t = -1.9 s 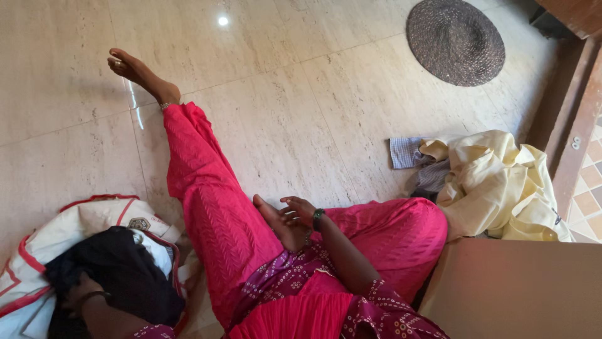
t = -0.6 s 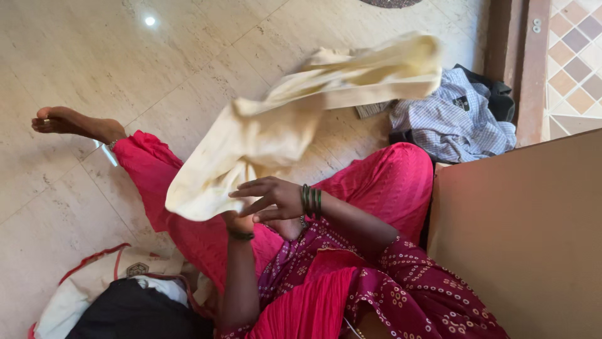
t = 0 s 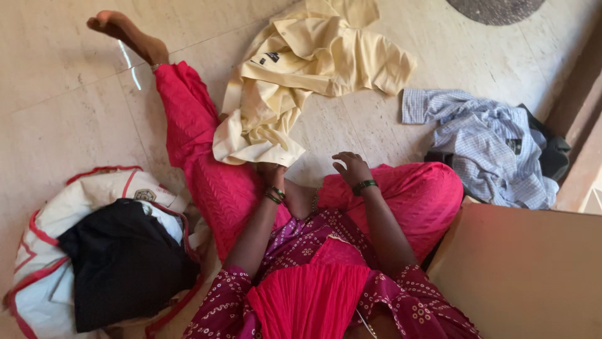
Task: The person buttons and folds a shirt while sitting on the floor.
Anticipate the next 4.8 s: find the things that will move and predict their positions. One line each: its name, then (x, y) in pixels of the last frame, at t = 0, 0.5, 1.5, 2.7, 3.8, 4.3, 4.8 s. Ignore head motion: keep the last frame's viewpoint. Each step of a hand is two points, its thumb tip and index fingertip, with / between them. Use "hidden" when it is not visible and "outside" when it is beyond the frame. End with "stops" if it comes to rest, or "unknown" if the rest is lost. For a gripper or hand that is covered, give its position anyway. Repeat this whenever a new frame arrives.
pale yellow button-up shirt: (296, 80) (292, 69) (331, 97) (332, 116) (321, 190) (312, 181) (305, 165)
left hand: (286, 156)/(282, 151) (233, 150)/(244, 135) (341, 222)/(344, 212) (302, 166)/(310, 165) (234, 176)/(229, 144) (280, 138)/(278, 130) (324, 158)/(328, 144)
right hand: (336, 165)/(335, 158) (330, 173)/(330, 166) (387, 142)/(403, 132) (324, 209)/(311, 204) (447, 156)/(444, 146) (362, 140)/(368, 137) (343, 153)/(342, 148)

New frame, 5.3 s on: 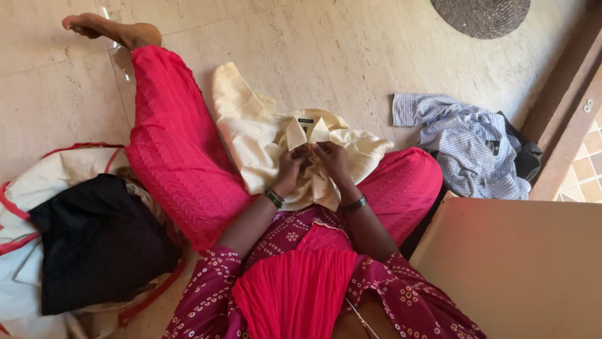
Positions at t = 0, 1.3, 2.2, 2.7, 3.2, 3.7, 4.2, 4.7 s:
left hand: (309, 152)/(310, 147) (304, 157)/(308, 153) (294, 152)/(296, 147) (295, 154)/(294, 145) (296, 156)/(295, 147) stops
right hand: (313, 146)/(314, 145) (305, 152)/(312, 151) (301, 154)/(298, 148) (299, 154)/(298, 151) (300, 152)/(301, 150) (298, 155)/(302, 151) (299, 156)/(302, 154) (300, 158)/(304, 158)

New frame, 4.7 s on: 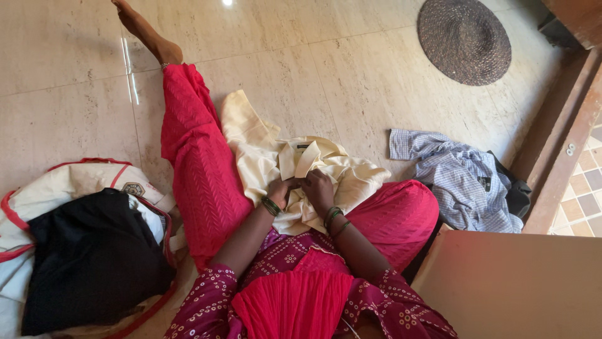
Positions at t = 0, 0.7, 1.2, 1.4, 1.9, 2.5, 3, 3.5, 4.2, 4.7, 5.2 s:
left hand: (298, 180)/(301, 175) (295, 178)/(296, 174) (299, 182)/(298, 172) (298, 180)/(299, 172) (298, 179)/(302, 176) (294, 177)/(299, 175) (296, 126)/(301, 127) (312, 184)/(300, 165) (302, 192)/(302, 176) (312, 204)/(307, 206) (312, 181)/(317, 175)
right hand: (302, 182)/(307, 182) (302, 178)/(303, 174) (301, 183)/(304, 174) (302, 182)/(305, 173) (303, 177)/(306, 172) (304, 179)/(304, 171) (315, 172)/(326, 161) (340, 163)/(342, 162) (348, 165)/(349, 159) (338, 170)/(342, 173) (357, 173)/(354, 165)

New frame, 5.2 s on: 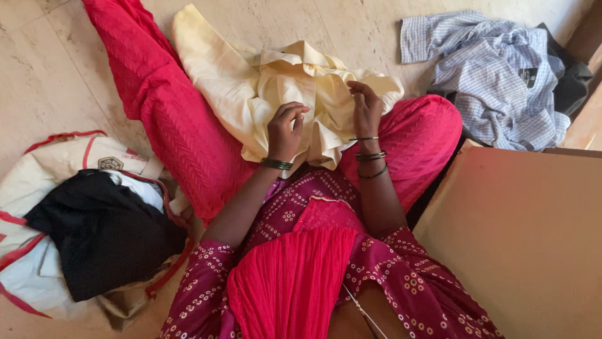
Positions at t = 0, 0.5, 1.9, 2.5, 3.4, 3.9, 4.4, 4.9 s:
pale yellow button-up shirt: (292, 99) (297, 92) (284, 102) (289, 102) (283, 110) stops
left hand: (300, 117)/(304, 109) (308, 115)/(309, 110) (300, 125)/(302, 119) (304, 136)/(298, 98) (300, 133)/(302, 128) (296, 131)/(295, 125) (296, 134)/(296, 130) (295, 131)/(292, 129)
right hand: (357, 93)/(352, 82) (335, 85)/(336, 87) (308, 118)/(312, 119) (324, 134)/(319, 130) (307, 136)/(309, 129) (308, 138)/(307, 133) (299, 137)/(303, 134) (302, 132)/(307, 130)

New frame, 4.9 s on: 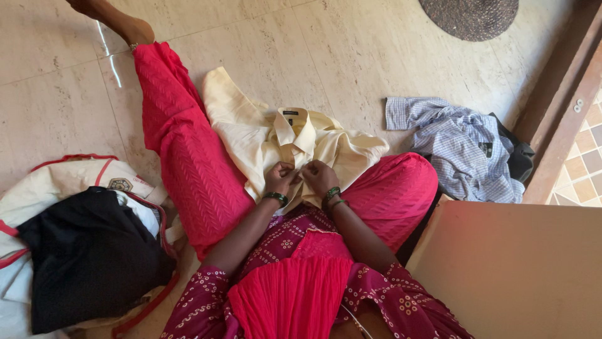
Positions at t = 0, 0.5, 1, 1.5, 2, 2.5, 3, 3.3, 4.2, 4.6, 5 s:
pale yellow button-up shirt: (290, 151) (290, 151) (290, 150) (290, 150) (289, 151) (295, 147) (303, 131) (303, 130) (301, 128) (338, 73) (301, 141)
left hand: (296, 171)/(293, 168) (295, 170)/(288, 165) (295, 169)/(289, 162) (295, 173)/(289, 161) (297, 171)/(290, 159) (291, 111)/(282, 104) (301, 95)/(290, 86) (305, 91)/(292, 85) (247, 104)/(238, 100) unknown
right hand: (303, 170)/(308, 169) (303, 166)/(303, 167) (300, 171)/(299, 167) (301, 170)/(300, 168) (301, 169)/(301, 166) (308, 168)/(312, 159) (303, 175)/(308, 172) (303, 176)/(310, 174) (347, 138)/(345, 132) (485, 41)/(483, 27) (341, 179)/(342, 167)

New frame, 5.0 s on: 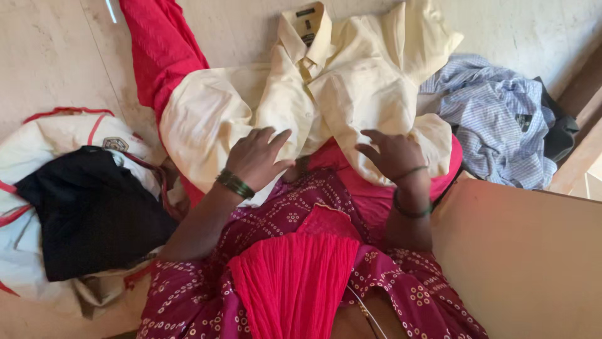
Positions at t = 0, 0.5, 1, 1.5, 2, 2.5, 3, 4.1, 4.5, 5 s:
pale yellow button-up shirt: (315, 99) (311, 98) (312, 100) (309, 96) (306, 99) (301, 100) stops
left hand: (295, 161)/(292, 131) (292, 120)/(296, 110) (305, 124)/(304, 118) (306, 118)/(304, 114) (305, 115)/(304, 110) (304, 113)/(304, 108) (301, 115)/(301, 111) (301, 113)/(299, 108) stops
right hand: (357, 145)/(360, 131) (334, 110)/(335, 106) (326, 112)/(327, 109) (317, 115)/(317, 110) (306, 117)/(307, 114) (304, 118)/(305, 114) (303, 120)/(307, 114) (305, 119)/(307, 113) (305, 114)/(307, 111) (302, 113)/(303, 110)

